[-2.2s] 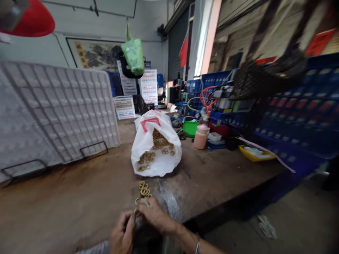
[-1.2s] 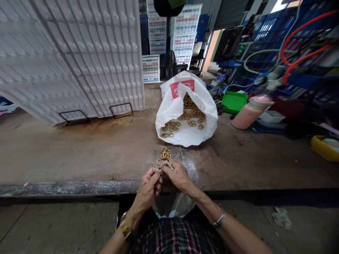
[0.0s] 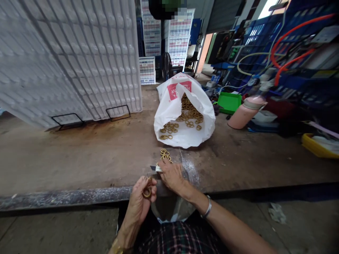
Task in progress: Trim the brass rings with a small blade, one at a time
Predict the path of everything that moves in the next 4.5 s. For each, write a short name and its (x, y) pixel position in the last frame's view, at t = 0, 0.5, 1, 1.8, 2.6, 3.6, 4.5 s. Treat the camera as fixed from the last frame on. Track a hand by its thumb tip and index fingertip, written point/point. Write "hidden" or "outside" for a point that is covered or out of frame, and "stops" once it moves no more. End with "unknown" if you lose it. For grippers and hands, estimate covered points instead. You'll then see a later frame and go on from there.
small blade with pale wrapped handle: (157, 169) (160, 165) (167, 167) (166, 168) (161, 176) (176, 164) (173, 168)
brass ring: (158, 164) (158, 166) (157, 174) (158, 175) (154, 173) hidden hidden
left hand: (148, 177)/(149, 181) (146, 173)/(146, 176) (157, 172)/(158, 175) (157, 174)/(158, 182) (152, 174)/(153, 178) (151, 175)/(152, 177) (150, 174)/(150, 180)
right hand: (162, 169)/(159, 167) (162, 167)/(160, 168) (159, 171)/(162, 176) (159, 171)/(162, 174) (163, 178)/(157, 177) (174, 164)/(174, 164) (174, 171)/(172, 165)

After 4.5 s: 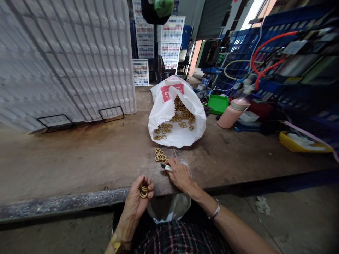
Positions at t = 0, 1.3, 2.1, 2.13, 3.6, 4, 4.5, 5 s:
small blade with pale wrapped handle: (167, 167) (165, 166) (163, 169) (163, 169) (159, 174) (158, 175) (163, 168) (164, 167)
brass ring: hidden (158, 168) (156, 171) (156, 171) (155, 171) stops
left hand: (145, 174)/(145, 180) (158, 171)/(160, 173) (156, 170)/(157, 174) (156, 170)/(157, 174) (156, 171)/(156, 176) (156, 173)/(155, 179) (150, 172)/(151, 178) (152, 172)/(150, 179)
right hand: (169, 170)/(167, 165) (159, 166)/(160, 170) (156, 167)/(157, 173) (156, 168)/(157, 173) (164, 177)/(161, 172) (165, 176)/(161, 172) (156, 169)/(156, 176) (157, 170)/(156, 171)

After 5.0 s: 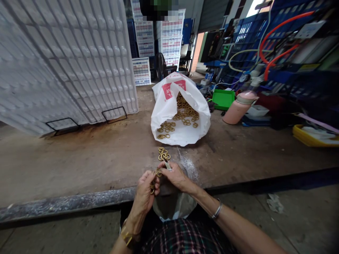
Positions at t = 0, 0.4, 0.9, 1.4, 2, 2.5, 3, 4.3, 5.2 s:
small blade with pale wrapped handle: (168, 166) (169, 165) (168, 162) (169, 161) (169, 160) (169, 157) (167, 158) (163, 165) (165, 161)
bunch of brass rings: (153, 187) (153, 185) (156, 183) (157, 179) (156, 177) (157, 178) (157, 179) hidden (154, 180)
brass ring: (158, 173) (158, 171) (158, 168) (160, 164) (160, 163) (161, 164) (161, 165) (159, 168) (158, 167)
left hand: (156, 171)/(154, 179) (156, 170)/(153, 172) (158, 167)/(157, 170) (160, 165)/(159, 166) (159, 162)/(159, 165) (160, 162)/(160, 164) (161, 163)/(160, 167) (159, 165)/(158, 170) (157, 166)/(154, 172)
right hand: (161, 169)/(159, 170) (162, 167)/(161, 168) (162, 166)/(161, 167) (163, 162)/(161, 165) (164, 160)/(163, 164) (161, 157)/(165, 162) (161, 157)/(166, 164) (171, 166)/(166, 164) (160, 165)/(159, 171)

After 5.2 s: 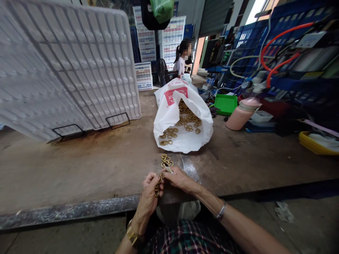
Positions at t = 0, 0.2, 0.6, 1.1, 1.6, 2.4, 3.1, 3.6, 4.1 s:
small blade with pale wrapped handle: (168, 169) (169, 168) (169, 172) (169, 168) (169, 168) (164, 176) (169, 171) (165, 166) (169, 166)
right hand: (163, 174)/(162, 179) (163, 173)/(161, 176) (162, 172)/(160, 172) (162, 169)/(166, 175) (163, 168)/(165, 174) (170, 179)/(165, 176) (175, 176)/(170, 172) (169, 167)/(163, 158) (172, 167)/(165, 159)

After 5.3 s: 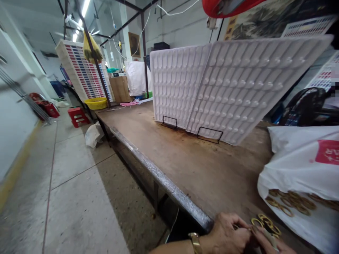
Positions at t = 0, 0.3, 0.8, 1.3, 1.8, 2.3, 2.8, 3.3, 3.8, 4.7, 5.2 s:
small blade with pale wrapped handle: hidden hidden outside outside outside outside outside outside outside (288, 247) outside
bunch of brass rings: hidden hidden hidden hidden outside outside outside outside outside outside (257, 253)
brass ring: hidden hidden hidden hidden (294, 245) (294, 245) (294, 245) (294, 245) (294, 245) outside outside
left hand: (252, 233)/(255, 234) (257, 245)/(257, 244) outside outside outside outside outside outside outside outside/(256, 246) outside

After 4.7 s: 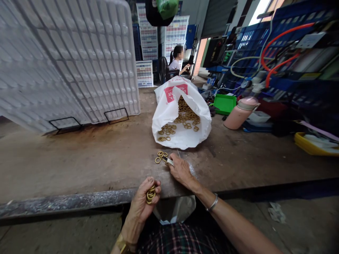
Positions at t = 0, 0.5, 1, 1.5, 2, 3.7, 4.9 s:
small blade with pale wrapped handle: (169, 161) (170, 167) (168, 170) (168, 171) (168, 175) hidden (172, 166)
bunch of brass rings: (151, 194) (152, 186) (151, 186) hidden hidden (149, 192) (163, 185)
brass ring: (164, 171) (162, 179) (159, 178) (159, 179) (159, 179) hidden hidden
left hand: (155, 180)/(152, 182) (161, 181)/(162, 174) (161, 178)/(163, 181) (160, 178)/(161, 184) (159, 178)/(159, 183) (153, 178)/(151, 180) (165, 172)/(166, 178)
right hand: (170, 163)/(168, 160) (162, 175)/(163, 175) (161, 172)/(164, 181) (160, 173)/(162, 182) (164, 176)/(162, 180) unknown

